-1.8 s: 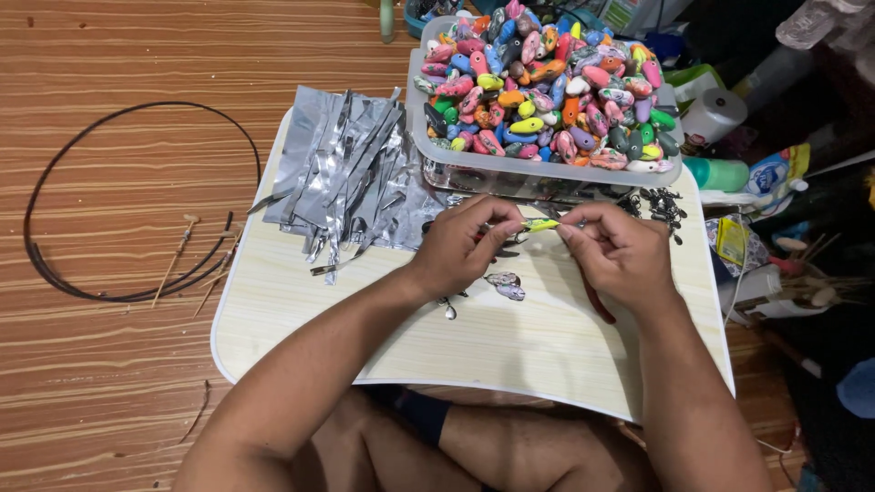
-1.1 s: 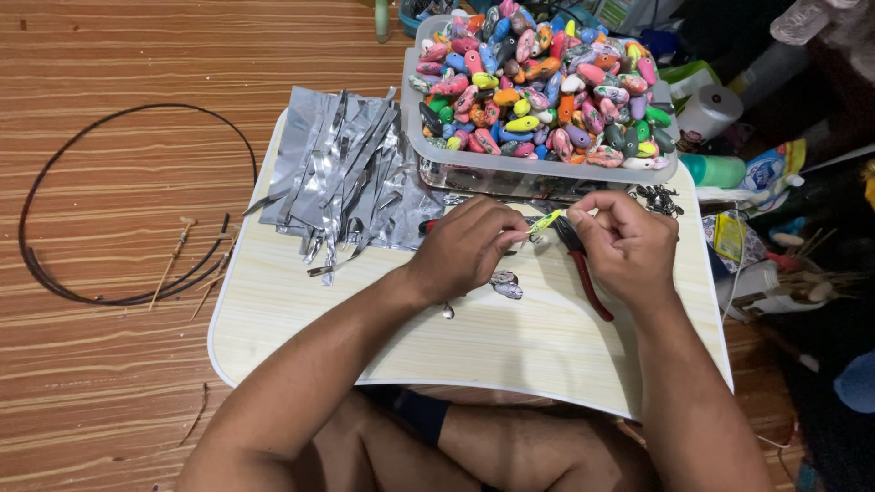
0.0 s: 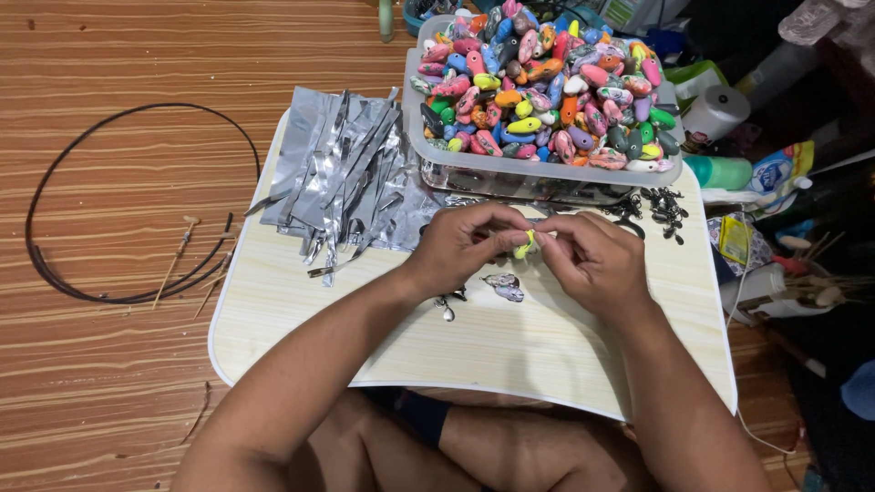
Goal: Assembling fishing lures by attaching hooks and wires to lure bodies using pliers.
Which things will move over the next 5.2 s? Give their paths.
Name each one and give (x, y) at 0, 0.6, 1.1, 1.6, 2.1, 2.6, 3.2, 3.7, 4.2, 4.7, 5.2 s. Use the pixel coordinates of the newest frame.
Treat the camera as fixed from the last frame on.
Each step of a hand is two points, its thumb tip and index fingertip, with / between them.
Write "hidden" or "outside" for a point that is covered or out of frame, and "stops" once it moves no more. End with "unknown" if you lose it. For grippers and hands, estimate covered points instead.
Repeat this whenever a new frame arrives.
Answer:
yellow lure body: (525, 245) (523, 243) (530, 240) (528, 239) (526, 237) (525, 236) (513, 213) (518, 215) (521, 244) (520, 239) (522, 234)
left hand: (523, 241)/(527, 232) (526, 235)/(527, 228) (524, 236)/(526, 230) (524, 235)/(526, 232) (523, 237)/(527, 233) (525, 241)/(524, 230) (504, 212)/(504, 182) (509, 215)/(520, 183) (519, 232)/(532, 222) (515, 228)/(517, 229) (516, 219)/(521, 226)
right hand: (541, 236)/(539, 229) (546, 236)/(542, 233) (543, 233)/(542, 231) (548, 229)/(549, 228) (543, 229)/(544, 228) (544, 225)/(551, 222) (558, 218)/(546, 202) (543, 229)/(538, 222) (540, 239)/(535, 234) (534, 248)/(536, 228) (535, 244)/(538, 226)

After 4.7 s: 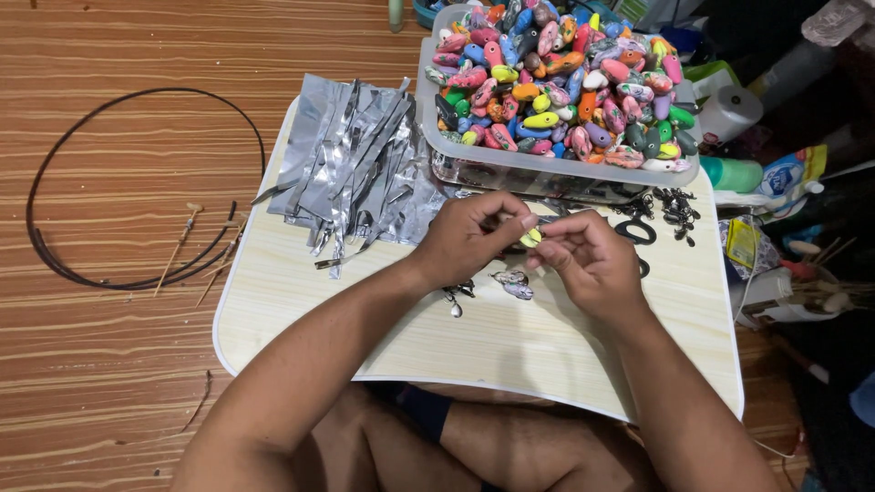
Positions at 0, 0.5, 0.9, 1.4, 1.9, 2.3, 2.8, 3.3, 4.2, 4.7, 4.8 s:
yellow lure body: (530, 236) (532, 232) (539, 223) (540, 222) (540, 223) (541, 223) (542, 223) (541, 225) (534, 214) (528, 218) (528, 218)
left hand: (526, 226)/(528, 226) (528, 217)/(532, 223) (534, 236)/(545, 214) (537, 238)/(543, 216) (537, 237)/(544, 214) (535, 240)/(542, 213) (538, 241)/(545, 212) (536, 240)/(543, 210) (521, 215)/(532, 193) (532, 249)/(538, 199) (532, 249)/(540, 200)
right hand: (544, 246)/(546, 226) (545, 242)/(549, 224) (560, 236)/(563, 215) (564, 237)/(567, 214) (562, 240)/(567, 217) (562, 237)/(564, 212) (561, 239)/(566, 214) (555, 243)/(563, 217) (555, 251)/(564, 234) (588, 298)/(625, 270) (587, 307)/(625, 271)

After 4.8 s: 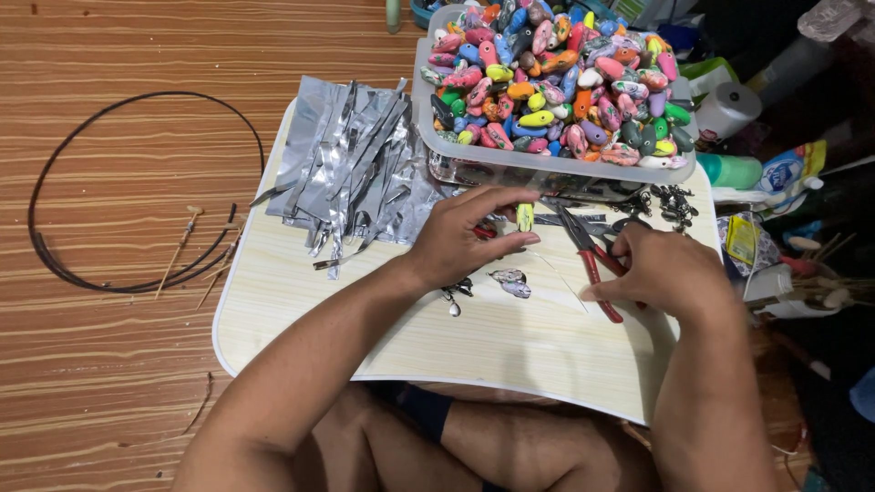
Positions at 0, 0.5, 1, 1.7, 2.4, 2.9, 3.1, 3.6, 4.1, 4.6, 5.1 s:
yellow lure body: (525, 216) (522, 217) (520, 207) (521, 211) (517, 213) (518, 209) (517, 210) (506, 196) (520, 203) (525, 211) (533, 224)
red-handled needle-nose pliers: (588, 256) (594, 249) (605, 247) (587, 242) (582, 243) (577, 243) (575, 241) (568, 237) (588, 237) (589, 243) (590, 251)
left hand: (529, 247)/(536, 197) (525, 244)/(533, 194) (523, 238)/(525, 180) (525, 237)/(534, 202) (520, 237)/(522, 217) (518, 234)/(525, 216) (522, 233)/(523, 216) (509, 217)/(512, 198) (524, 230)/(525, 201) (523, 237)/(529, 211) (530, 247)/(536, 210)
right hand: (587, 304)/(624, 268) (611, 284)/(619, 263) (615, 275)/(615, 264) (581, 258)/(569, 234) (582, 252)/(560, 236) (562, 256)/(570, 252) (559, 238)/(578, 243) (561, 245)/(568, 237) (577, 249)/(573, 233) (580, 253)/(574, 244) (585, 261)/(589, 263)

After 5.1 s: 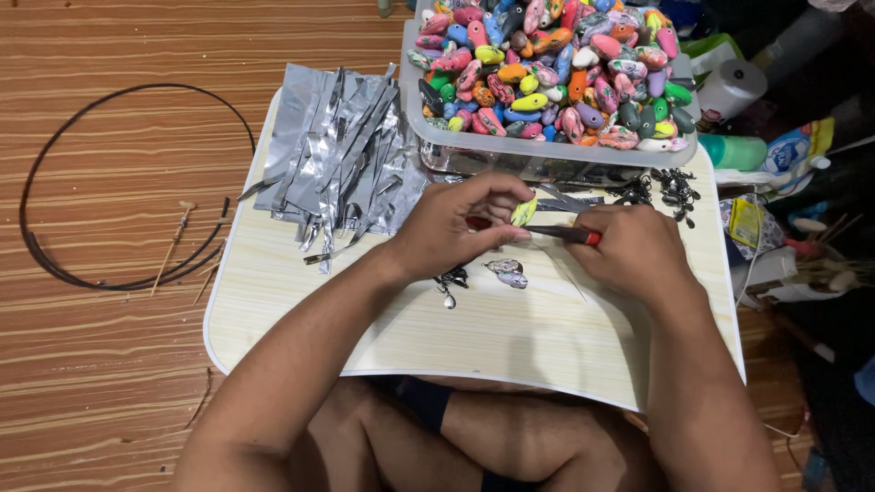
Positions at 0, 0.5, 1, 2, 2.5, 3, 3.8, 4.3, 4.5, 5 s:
left hand: (521, 234)/(526, 195) (525, 236)/(498, 221) (524, 226)/(537, 190) (520, 217)/(529, 194) (527, 228)/(532, 205) (528, 234)/(533, 208) (526, 230)/(530, 197) (529, 231)/(530, 205) stops
right hand: (581, 247)/(585, 249) (570, 256)/(592, 269) (571, 241)/(577, 236) (571, 222)/(585, 208) (550, 228)/(546, 203) (552, 230)/(552, 206) (551, 231)/(556, 204) (537, 241)/(548, 201) (533, 233)/(539, 208) (539, 232)/(548, 211)

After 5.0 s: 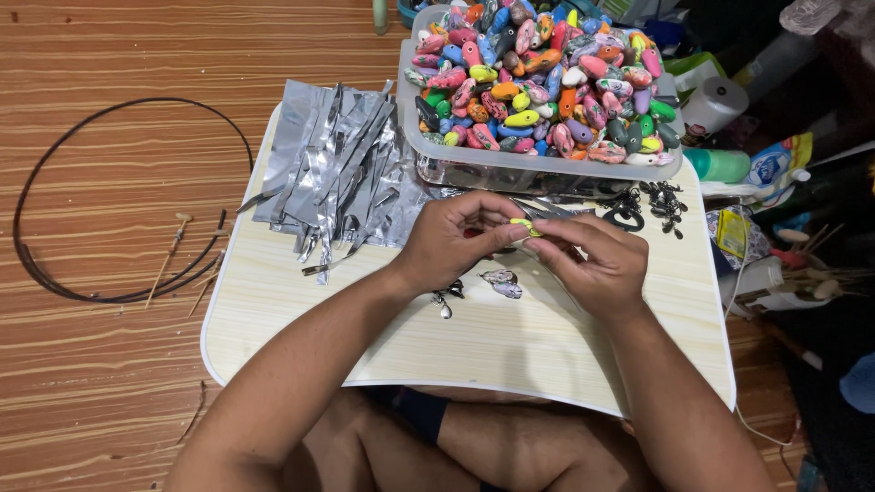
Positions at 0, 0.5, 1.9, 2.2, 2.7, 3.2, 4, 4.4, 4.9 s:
yellow lure body: (525, 227) (527, 228) (528, 221) (518, 207) (520, 217) (521, 221) stops
left hand: (522, 238)/(520, 218) (521, 237)/(519, 218) (519, 231)/(519, 207) (506, 212)/(511, 177) (490, 211)/(517, 198) (505, 219)/(517, 201) (520, 232)/(527, 211) (519, 235)/(527, 211) (516, 228)/(519, 190)

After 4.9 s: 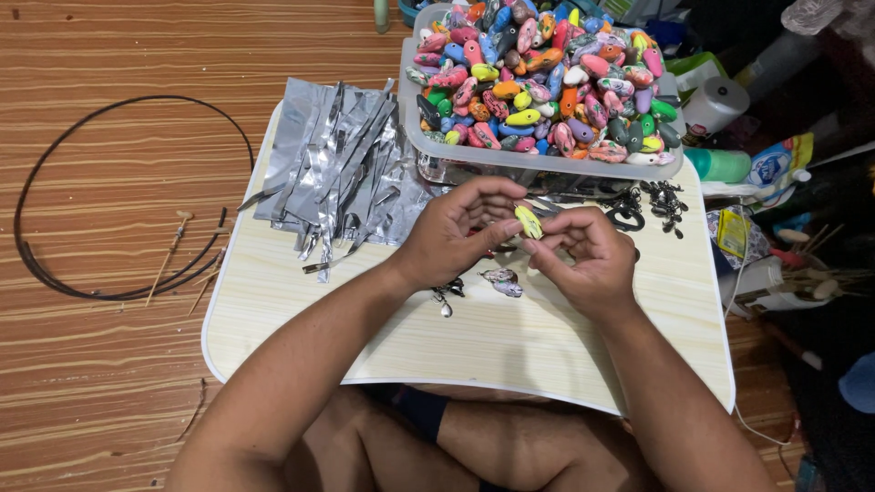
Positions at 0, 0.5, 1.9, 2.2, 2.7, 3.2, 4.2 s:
yellow lure body: (528, 221) (530, 224) (527, 218) (525, 217) (518, 212) (521, 243) (502, 283)
left hand: (516, 227)/(520, 189) (514, 225)/(528, 199) (516, 227)/(518, 200) (515, 226)/(515, 200) (510, 220)/(507, 197) (509, 228)/(510, 213) (483, 227)/(482, 222)
right hand: (534, 248)/(551, 228) (530, 246)/(555, 236) (532, 239)/(547, 227) (526, 236)/(538, 206) (519, 243)/(534, 198) (530, 265)/(528, 240) (509, 277)/(506, 264)

